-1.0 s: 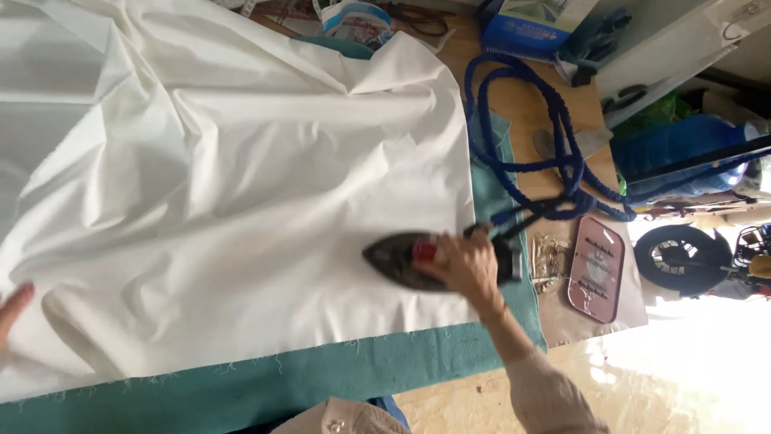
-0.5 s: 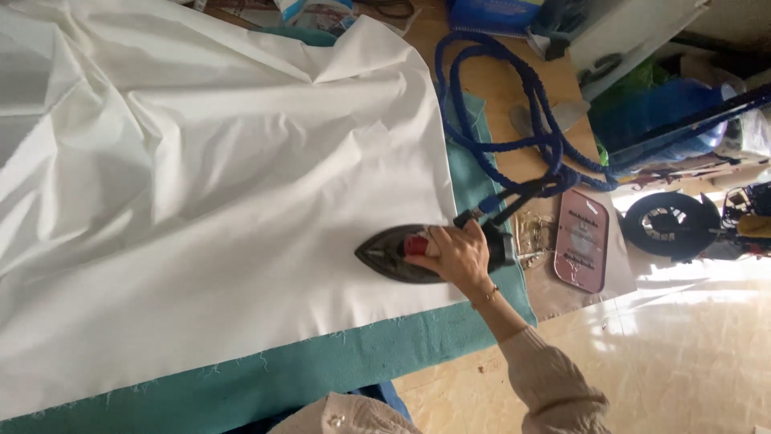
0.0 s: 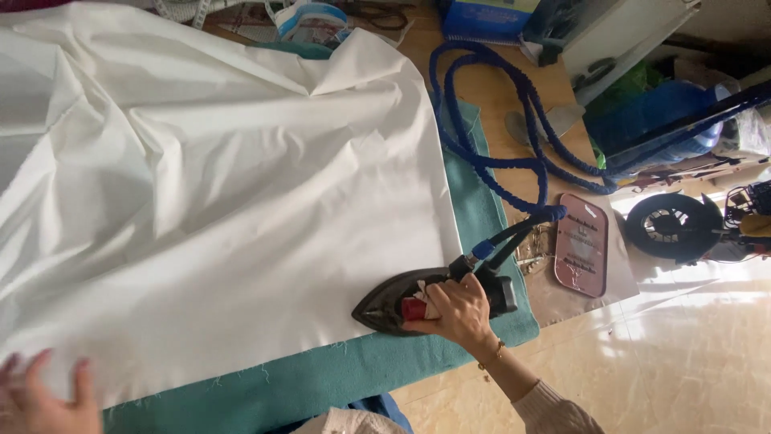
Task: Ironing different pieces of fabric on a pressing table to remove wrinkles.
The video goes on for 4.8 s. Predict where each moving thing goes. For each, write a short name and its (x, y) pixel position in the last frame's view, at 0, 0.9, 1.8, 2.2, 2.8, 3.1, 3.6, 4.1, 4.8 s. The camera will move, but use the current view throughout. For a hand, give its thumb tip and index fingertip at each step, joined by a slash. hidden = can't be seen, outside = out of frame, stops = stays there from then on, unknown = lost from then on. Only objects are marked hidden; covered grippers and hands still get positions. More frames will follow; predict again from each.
black steam iron with red button: (429, 303) (406, 294) (414, 274) (417, 273) (382, 306) stops
left hand: (81, 357)/(46, 355) (223, 342)/(191, 306) (219, 335)/(187, 305) stops
right hand: (399, 326)/(432, 297) (374, 318)/(405, 286) (387, 294)/(418, 269) (388, 288)/(420, 262) (347, 340)/(385, 307) (346, 341)/(385, 310) (347, 341)/(384, 307) stops

